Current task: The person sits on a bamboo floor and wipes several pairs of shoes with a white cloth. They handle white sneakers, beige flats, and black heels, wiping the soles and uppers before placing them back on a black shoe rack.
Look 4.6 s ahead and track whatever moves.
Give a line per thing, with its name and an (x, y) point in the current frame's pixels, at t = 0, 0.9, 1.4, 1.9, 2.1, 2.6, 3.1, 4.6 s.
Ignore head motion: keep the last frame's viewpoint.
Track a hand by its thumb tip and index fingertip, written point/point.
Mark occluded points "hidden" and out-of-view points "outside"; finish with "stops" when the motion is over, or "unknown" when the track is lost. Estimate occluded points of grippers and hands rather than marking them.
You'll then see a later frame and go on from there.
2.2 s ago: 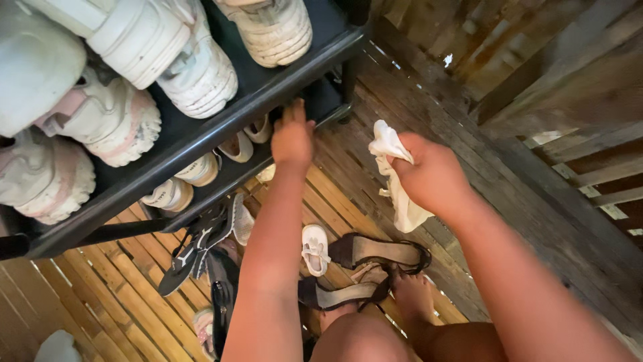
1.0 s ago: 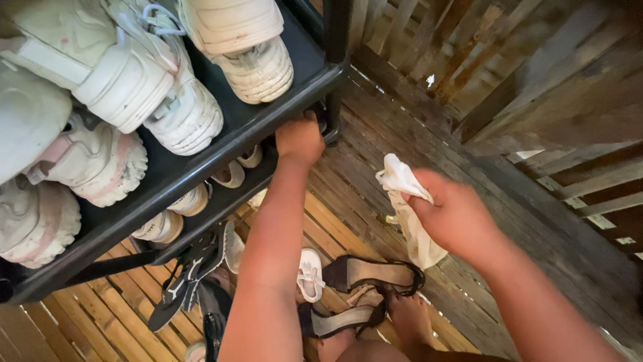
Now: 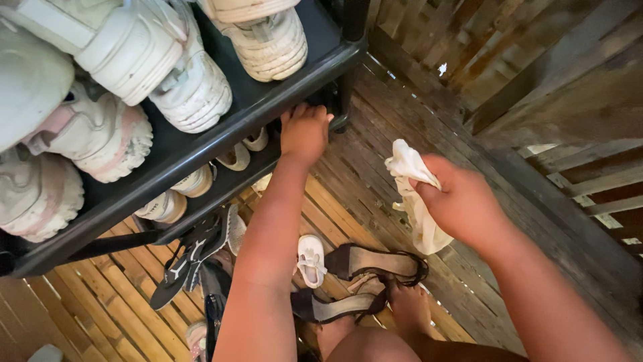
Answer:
white cloth: (416, 197) (413, 198) (413, 199) (417, 196) (418, 201) (395, 210) (280, 260) (299, 273)
black closed-toe heeled shoe: hidden hidden hidden hidden hidden (287, 361) (287, 361) (275, 304)
small glossy black shoe: hidden hidden hidden (306, 100) (307, 101) (286, 122) stops
left hand: (328, 116)/(321, 119) (304, 128)/(296, 94) (300, 116)/(291, 104) (317, 108)/(308, 104) (315, 103)/(307, 93) (309, 194)/(311, 179) (278, 249)/(278, 237) (289, 267)/(285, 271)
right hand: (412, 181)/(412, 162) (411, 184)/(411, 165) (411, 185)/(414, 165) (415, 183)/(416, 164) (413, 186)/(413, 167) (393, 192)/(390, 168) (276, 235)/(274, 204) (292, 249)/(293, 225)

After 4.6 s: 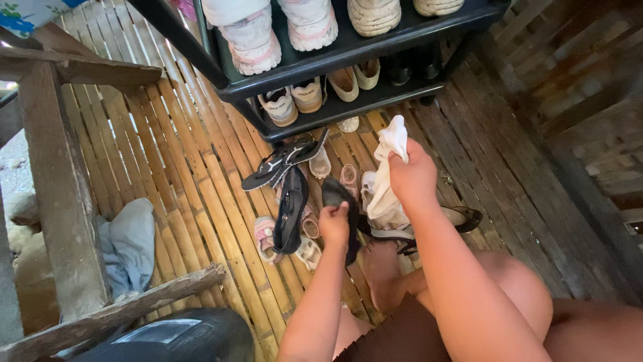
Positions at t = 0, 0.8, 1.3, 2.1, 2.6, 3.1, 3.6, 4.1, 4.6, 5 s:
white cloth: (387, 176) (383, 178) (382, 175) (381, 169) (383, 173) (379, 152) (406, 166) (392, 179) stops
black closed-toe heeled shoe: (290, 209) (313, 220) (310, 216) (313, 193) (325, 206) (356, 144) (381, 162) (382, 161) (374, 163) (391, 155)
black closed-toe heeled shoe: (342, 213) (359, 262) stops
thin strap with metal buckle: hidden hidden hidden hidden hidden hidden (352, 129) (402, 179) (421, 144) hidden
left hand: (346, 203)/(339, 208) (318, 246)/(320, 238) (320, 214)/(309, 216) (293, 184)/(303, 184) (299, 196)/(312, 189) (339, 152)/(351, 147) (388, 188)/(405, 177) (381, 174)/(377, 164) (382, 135)/(379, 122) (390, 161)/(393, 145)
right hand: (390, 153)/(394, 138) (387, 155)/(390, 139) (386, 155)/(389, 140) (384, 153)/(388, 139) (388, 154)/(393, 140) (360, 151)/(381, 133) (412, 132)/(410, 132) (414, 131)/(412, 132) (412, 133)/(411, 135) (410, 135)/(411, 136)

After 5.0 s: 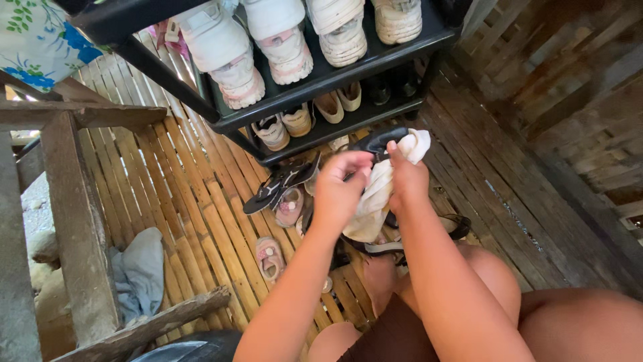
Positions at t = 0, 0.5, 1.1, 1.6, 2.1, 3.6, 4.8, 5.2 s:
white cloth: (380, 187) (379, 188) (379, 178) (374, 183) (376, 185) (371, 181) (398, 158) (354, 204)
black closed-toe heeled shoe: (364, 161) (362, 168) (359, 157) (350, 163) (341, 190) (335, 191) (329, 193) (329, 176)
left hand: (370, 168)/(371, 154) (344, 181)/(351, 166) (363, 168)/(361, 160) (354, 173)/(349, 165) (351, 198)/(330, 168) (328, 197)/(333, 196) (320, 202)/(321, 208) (306, 189)/(320, 192)
right hand: (390, 144)/(392, 145) (387, 146)/(390, 143) (380, 144)/(378, 145) (371, 149)/(375, 147) (376, 147)/(377, 145) (370, 143)/(369, 144) (392, 135)/(413, 121) (329, 211)/(331, 204)

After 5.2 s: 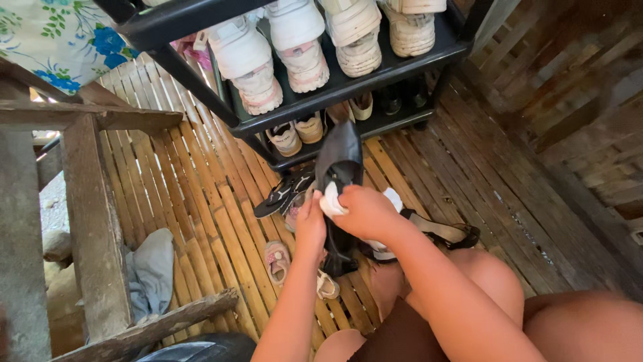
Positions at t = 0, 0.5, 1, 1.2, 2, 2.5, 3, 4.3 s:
white cloth: (364, 209) (358, 210) (356, 184) (354, 187) (528, 127) (431, 148) (487, 154) (380, 209)
black closed-toe heeled shoe: (339, 181) (323, 188) (307, 169) (291, 137) (331, 124) (379, 121) (417, 108) (340, 132)
left hand: (317, 193)/(330, 197) (322, 191)/(321, 191) (305, 166)/(300, 171) (288, 151)/(277, 140) (325, 140)/(309, 129) (372, 132)/(356, 124) (401, 118)/(388, 108) (340, 134)/(329, 136)
right hand: (339, 215)/(341, 208) (345, 231)/(338, 214) (349, 197)/(346, 176) (364, 187)/(363, 170) (517, 134)/(533, 126) (424, 156)/(432, 135) (478, 138)/(483, 127) (378, 196)/(386, 181)

